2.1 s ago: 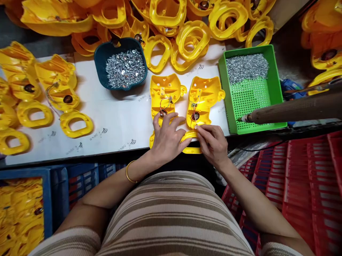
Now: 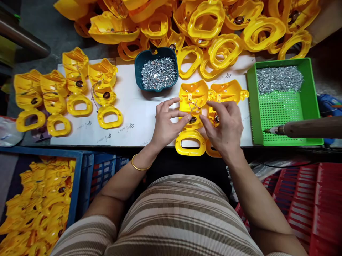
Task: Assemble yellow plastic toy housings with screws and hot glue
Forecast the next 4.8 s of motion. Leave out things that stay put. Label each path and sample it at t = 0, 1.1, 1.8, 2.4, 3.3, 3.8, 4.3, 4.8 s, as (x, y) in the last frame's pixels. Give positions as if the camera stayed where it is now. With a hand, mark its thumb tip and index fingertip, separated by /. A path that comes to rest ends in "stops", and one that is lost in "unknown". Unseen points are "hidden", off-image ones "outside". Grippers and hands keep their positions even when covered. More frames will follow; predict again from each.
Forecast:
left hand: (188, 115)/(188, 115) (183, 125)/(185, 106) (185, 125)/(185, 103) (187, 123)/(190, 101) (184, 123)/(193, 99) (190, 120)/(183, 117) (193, 116)/(189, 117) (189, 123)/(187, 114)
right hand: (200, 115)/(204, 109) (190, 120)/(191, 117) (190, 120)/(192, 118) (194, 120)/(192, 118) (192, 120)/(192, 121) (197, 122)/(193, 118) (195, 122)/(193, 116) (197, 122)/(200, 122)

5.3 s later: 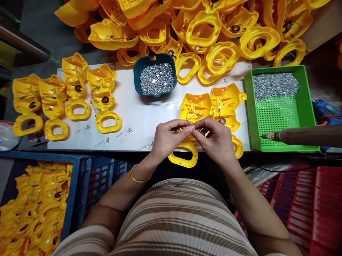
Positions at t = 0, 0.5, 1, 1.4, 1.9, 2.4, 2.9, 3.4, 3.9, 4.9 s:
left hand: (194, 126)/(192, 125) (193, 125)/(192, 124) (190, 132)/(191, 130) (192, 137)/(192, 141) (179, 132)/(177, 126) (183, 148)/(178, 126) (183, 148)/(180, 128) (193, 129)/(187, 107) (189, 118)/(189, 107) (195, 116)/(196, 113)
right hand: (189, 127)/(192, 128) (191, 129)/(189, 130) (189, 125)/(189, 129) (188, 134)/(188, 131) (194, 131)/(195, 131) (190, 134)/(189, 135) (189, 144)/(188, 138) (197, 148)/(188, 137) (200, 119)/(199, 115) (205, 115)/(201, 112)

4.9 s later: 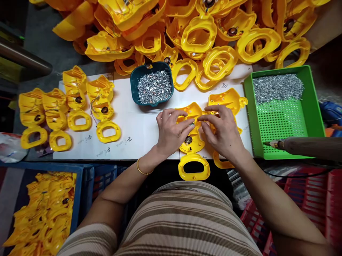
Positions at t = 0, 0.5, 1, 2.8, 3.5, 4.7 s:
yellow toy housing with ring handle: (191, 139) (190, 140) (188, 144) (191, 144) (189, 141) (179, 141)
electric screwdriver: (309, 148) (309, 148) (309, 148) outside (269, 90) outside
right hand: (203, 122)/(199, 119) (206, 130)/(203, 123) (308, 149)/(330, 117) outside/(299, 78) (221, 95)/(211, 79) outside/(331, 60)

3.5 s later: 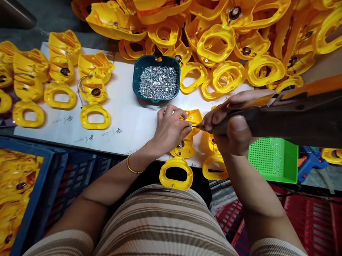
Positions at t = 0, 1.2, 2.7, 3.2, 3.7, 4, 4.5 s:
yellow toy housing with ring handle: (182, 146) (173, 144) (177, 148) stops
yellow toy housing with ring handle: (215, 145) (215, 145) (226, 147) (224, 147) (226, 149) (226, 149) (221, 148)
electric screwdriver: (278, 121) outside outside stops
left hand: (191, 127)/(191, 127) (185, 126)/(186, 129) (221, 124)/(223, 125) (223, 125)/(225, 126) (231, 130)/(237, 127) (228, 130)/(228, 129) (223, 127)/(222, 126)
right hand: (233, 114)/(222, 93) outside/(335, 109) (298, 169)/(274, 150) (228, 130)/(225, 129) (232, 132)/(235, 138) (230, 131)/(236, 139) (327, 172)/(286, 142)

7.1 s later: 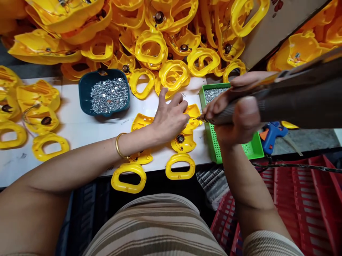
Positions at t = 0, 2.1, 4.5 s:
electric screwdriver: (283, 100) (303, 84) hidden
left hand: (185, 118)/(187, 121) (186, 117)/(187, 115) (175, 151)/(178, 145)
right hand: (217, 98)/(220, 75) (227, 103)/(223, 81) unknown

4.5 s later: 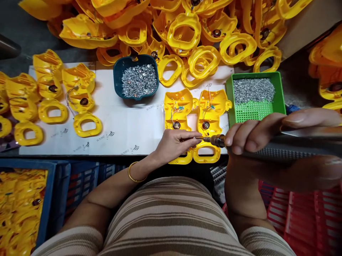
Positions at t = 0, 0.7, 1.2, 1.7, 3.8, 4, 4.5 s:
electric screwdriver: hidden (267, 145) (260, 146) (286, 138) (290, 117) (307, 122) (304, 129)
left hand: (200, 140)/(202, 135) (196, 142)/(200, 141) (196, 142)/(200, 146) (203, 146)/(200, 134) unknown

